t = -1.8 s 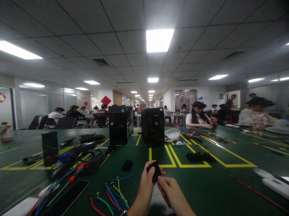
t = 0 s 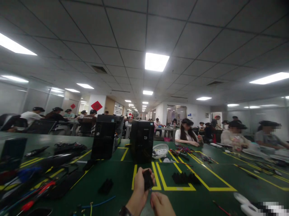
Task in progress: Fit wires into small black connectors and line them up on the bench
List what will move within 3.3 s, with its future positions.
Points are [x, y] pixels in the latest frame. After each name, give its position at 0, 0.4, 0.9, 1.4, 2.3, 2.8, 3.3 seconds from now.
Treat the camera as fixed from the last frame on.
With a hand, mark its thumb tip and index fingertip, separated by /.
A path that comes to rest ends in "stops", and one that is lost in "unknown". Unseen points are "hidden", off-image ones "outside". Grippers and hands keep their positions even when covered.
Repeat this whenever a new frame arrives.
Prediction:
small black connector: [148, 179] [143, 181] [145, 182] [133, 185] [140, 176] [143, 172] [143, 172]
short blue wire: [151, 191] [151, 190] [148, 189] [156, 205] hidden hidden hidden
red wire: [222, 209] [222, 209] [222, 209] [222, 209] [222, 209] [216, 204] [213, 193]
left hand: [145, 171]/[149, 175] [145, 168]/[149, 172] [146, 170]/[149, 171] [136, 169]/[137, 171] [130, 180]/[130, 180] [153, 174]/[151, 168] [179, 188]/[177, 178]
right hand: [150, 194]/[153, 207] [151, 190]/[152, 204] [149, 192]/[145, 202] [155, 212]/outside outside [221, 212]/[218, 208] [217, 202]/[215, 203]

